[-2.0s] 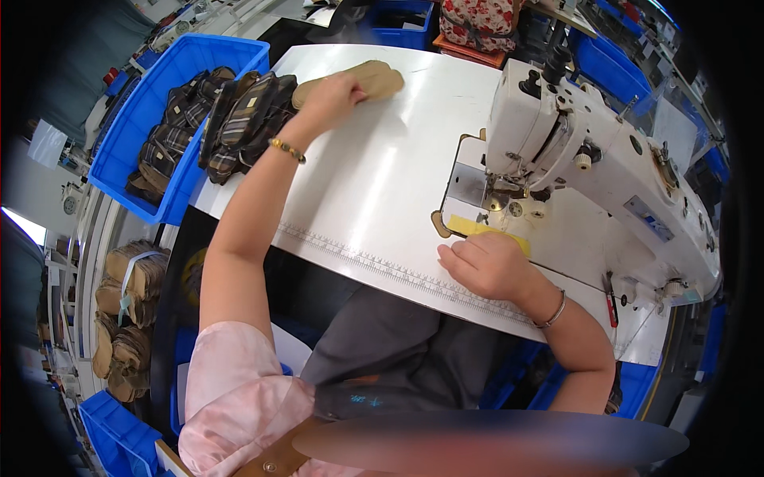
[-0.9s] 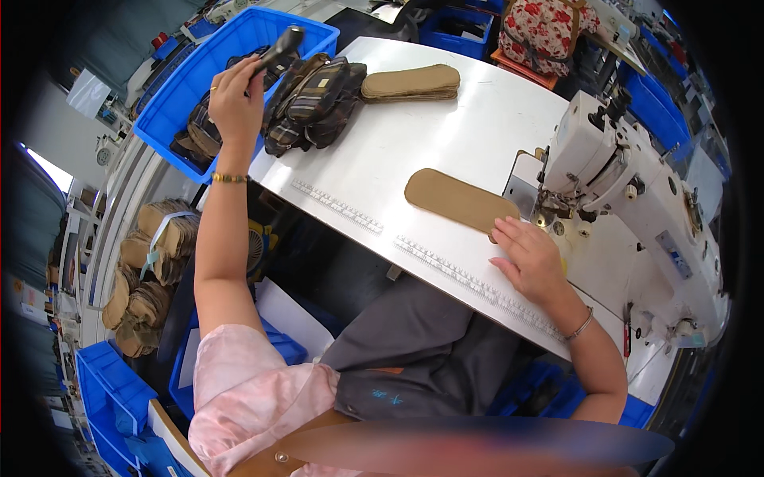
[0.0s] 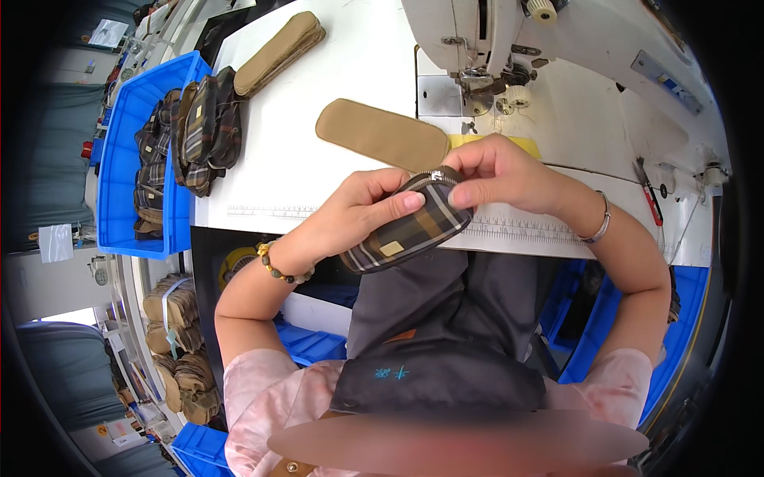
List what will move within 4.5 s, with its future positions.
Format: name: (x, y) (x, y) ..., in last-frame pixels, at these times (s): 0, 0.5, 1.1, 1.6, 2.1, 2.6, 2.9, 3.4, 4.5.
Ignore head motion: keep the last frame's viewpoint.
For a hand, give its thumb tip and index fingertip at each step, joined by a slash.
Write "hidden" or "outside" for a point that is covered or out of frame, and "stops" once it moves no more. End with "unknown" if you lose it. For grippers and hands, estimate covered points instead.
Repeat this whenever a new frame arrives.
tan oval fabric piece: (382, 135) (382, 135) (382, 135) (402, 127) hidden hidden hidden hidden hidden
plaid zippered pouch piece: (406, 224) (435, 249) (431, 238) (365, 185) (394, 149) (390, 143) (392, 139) (398, 142) (399, 150)
left hand: (419, 198)/(424, 209) (437, 208)/(428, 222) (425, 241)/(412, 240) (420, 143)/(386, 149) (462, 122)/(429, 141) (441, 113)/(435, 121) (441, 107)/(440, 118) (450, 109)/(443, 111) (452, 118)/(452, 113)
right hand: (449, 197)/(442, 201) (447, 226)/(453, 222) (444, 248)/(455, 239) (450, 192)/(446, 160) (458, 180)/(458, 165) (466, 165)/(462, 148) (469, 150)/(478, 153) (470, 143)/(465, 129) (479, 177)/(473, 157)

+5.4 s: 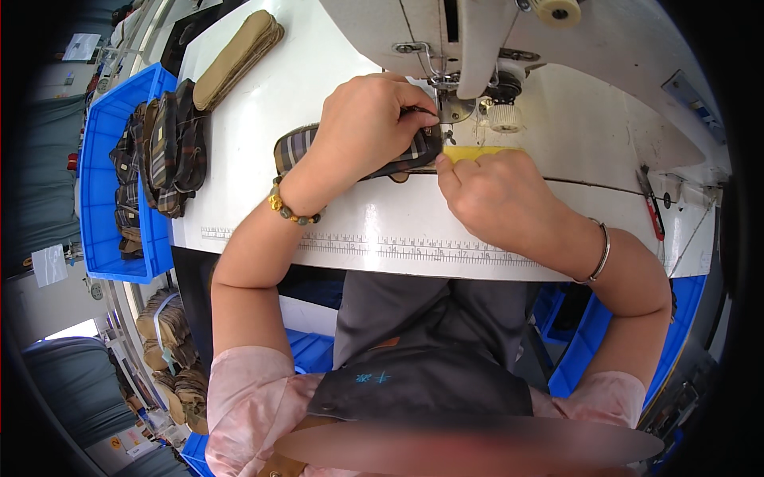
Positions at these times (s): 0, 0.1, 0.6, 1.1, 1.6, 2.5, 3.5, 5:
plaid zippered pouch piece: (358, 153) (359, 152) (359, 154) (362, 161) (367, 137) (372, 118) (360, 116) (366, 110)
left hand: (424, 117)/(427, 113) (424, 117)/(426, 112) (425, 117)/(424, 111) (428, 114)/(421, 107) (431, 95)/(419, 82) (433, 78)/(441, 57) (425, 114)/(430, 99) (403, 115)/(387, 107)
right hand: (451, 180)/(465, 183) (451, 180)/(465, 183) (460, 175)/(457, 156) (456, 175)/(449, 149) (466, 157)/(447, 126) (460, 140)/(458, 134) (465, 136)/(464, 129) (448, 124)/(458, 121)

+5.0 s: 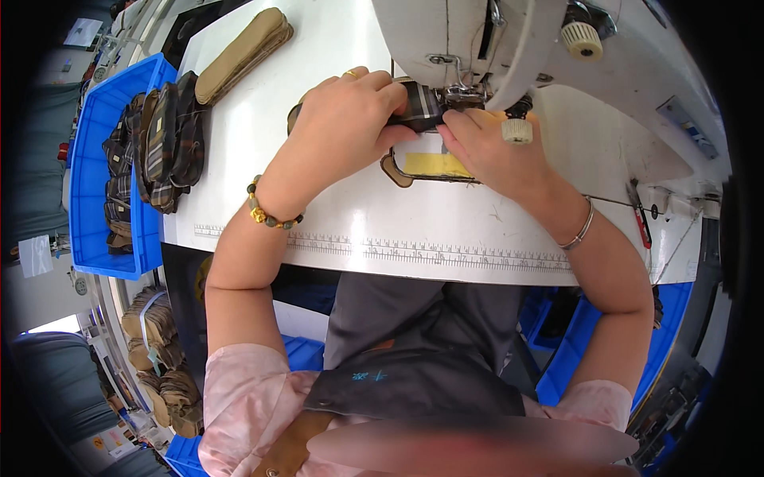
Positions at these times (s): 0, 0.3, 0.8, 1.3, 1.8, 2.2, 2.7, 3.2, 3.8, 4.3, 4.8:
tan oval fabric piece: hidden (310, 99) (313, 98) (315, 97) (326, 108) (323, 97) (318, 81) (318, 80) (318, 79) (309, 94) (306, 107)
left hand: (406, 118)/(391, 109) (419, 110)/(404, 101) (406, 108)/(401, 97) (412, 124)/(425, 99) (417, 110)/(417, 106) (421, 120)/(413, 97) (410, 118)/(412, 110) (419, 118)/(423, 103) (425, 124)/(432, 103) (424, 119)/(430, 100) (426, 111)/(426, 92)
right hand: (448, 130)/(458, 127) (445, 129)/(459, 123) (441, 127)/(465, 124) (448, 121)/(467, 129) (461, 128)/(464, 136) (470, 132)/(468, 129) (465, 129)/(459, 122) (463, 134)/(452, 119) (469, 147)/(449, 119) (472, 144)/(452, 117) (465, 150)/(468, 146)

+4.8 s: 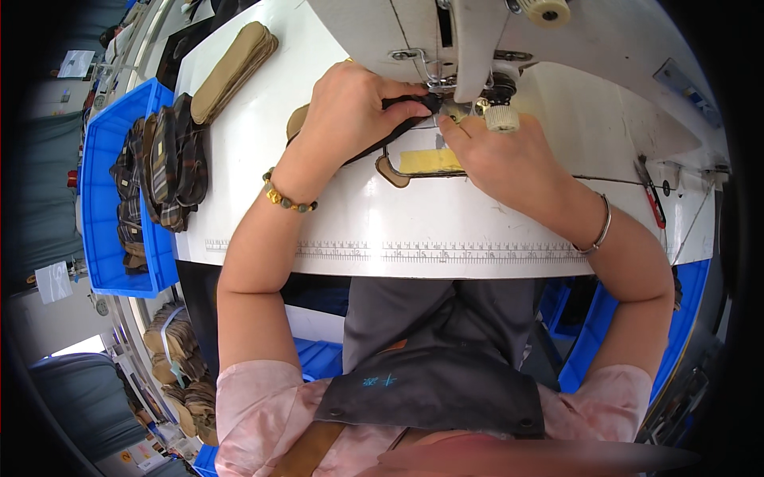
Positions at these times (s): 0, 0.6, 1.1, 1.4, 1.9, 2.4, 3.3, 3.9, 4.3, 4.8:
tan oval fabric piece: (298, 120) (312, 163) (325, 201) hidden hidden hidden (347, 201) (356, 186) (372, 177) (418, 243)
plaid zippered pouch piece: (366, 131) (368, 149) (379, 169) (374, 162) (375, 162) (380, 166) (395, 172) (391, 176) (397, 178) (402, 181)
left hand: (420, 110)/(418, 91) (417, 110)/(413, 89) (418, 114)/(408, 95) (419, 115)/(408, 91) (422, 113)/(412, 92) (429, 106)/(420, 88) (426, 103)/(412, 93) (419, 103)/(407, 87) (418, 99)/(411, 89) (403, 144)/(427, 121)
right hand: (463, 146)/(466, 142) (461, 149)/(455, 138) (456, 153)/(443, 133) (458, 151)/(444, 135) (463, 142)/(449, 126) (470, 139)/(445, 113) (481, 147)/(474, 136) (434, 185)/(440, 175) (442, 187)/(450, 181) (449, 198)/(448, 178)

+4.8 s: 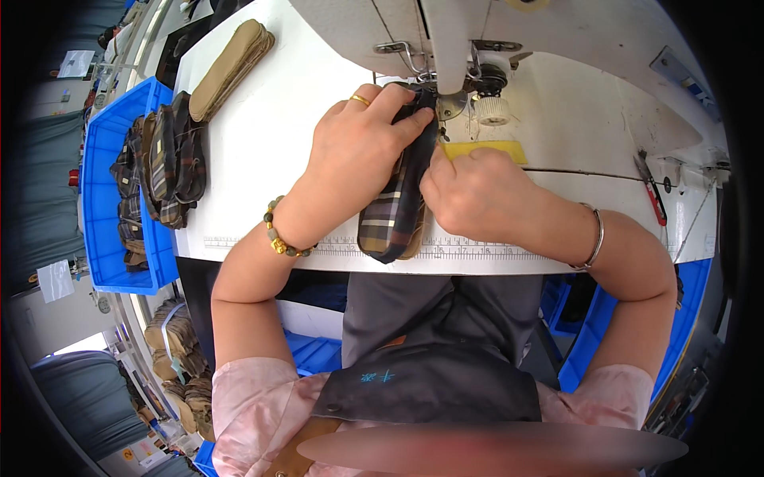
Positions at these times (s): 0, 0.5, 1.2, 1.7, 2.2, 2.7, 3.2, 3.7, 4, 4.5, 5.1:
tan oval fabric piece: (414, 238) (421, 233) (430, 234) (369, 120) (367, 118) (367, 115) (368, 95) (365, 90) (367, 83) (363, 80) hidden
plaid zippered pouch piece: (399, 176) (402, 172) (407, 163) (404, 139) (404, 140) (405, 140) (407, 117) (406, 107) (407, 99) (403, 92) (408, 92)
left hand: (399, 139)/(423, 115) (398, 131)/(423, 110) (404, 155)/(435, 131) (384, 230)/(430, 160) (392, 201)/(423, 171) (407, 207)/(424, 172) (409, 180)/(426, 147) (408, 166)/(431, 134) (412, 155)/(431, 127) (401, 156)/(422, 122) (412, 157)/(434, 130)
right hand: (446, 193)/(445, 174) (449, 188)/(449, 176) (455, 210)/(446, 176) (458, 209)/(453, 183) (454, 227)/(460, 215) (450, 241)/(448, 213) (454, 206)/(451, 181) (453, 192)/(449, 170) (449, 182)/(448, 165) (452, 178)/(454, 162) (453, 194)/(453, 178)

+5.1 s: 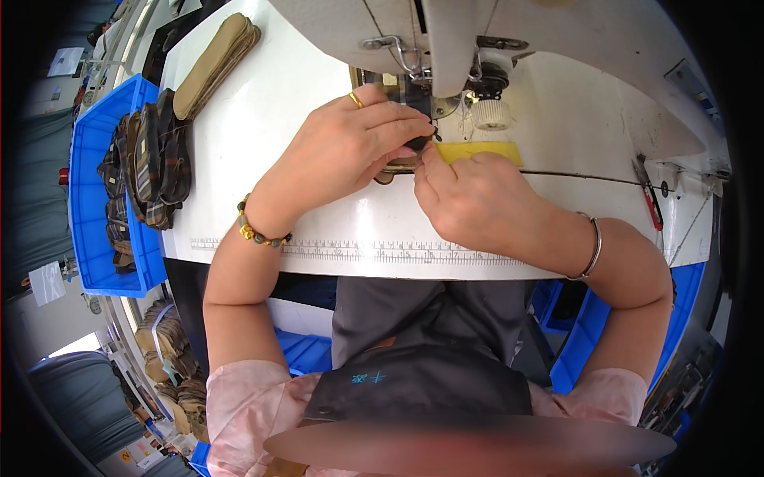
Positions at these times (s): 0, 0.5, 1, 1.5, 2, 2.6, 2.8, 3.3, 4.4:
plaid zippered pouch piece: (398, 88) (396, 81) (400, 102) (386, 75) (376, 65) (381, 74) (377, 74) (376, 79) (390, 84)
left hand: (401, 157)/(424, 129) (405, 124)/(421, 101) (413, 118)/(418, 91) (392, 108)/(401, 84) (402, 98)/(402, 92) (382, 123)/(394, 104) (393, 132)/(401, 107) (410, 135)/(421, 105) (406, 125)/(414, 111)
right hand: (443, 195)/(443, 179) (436, 170)/(431, 148) (440, 107)/(435, 104) (442, 110)/(448, 113) (445, 110)/(446, 114) (442, 115)/(436, 108) (444, 116)/(437, 108) (441, 165)/(455, 141) (453, 158)/(431, 145)

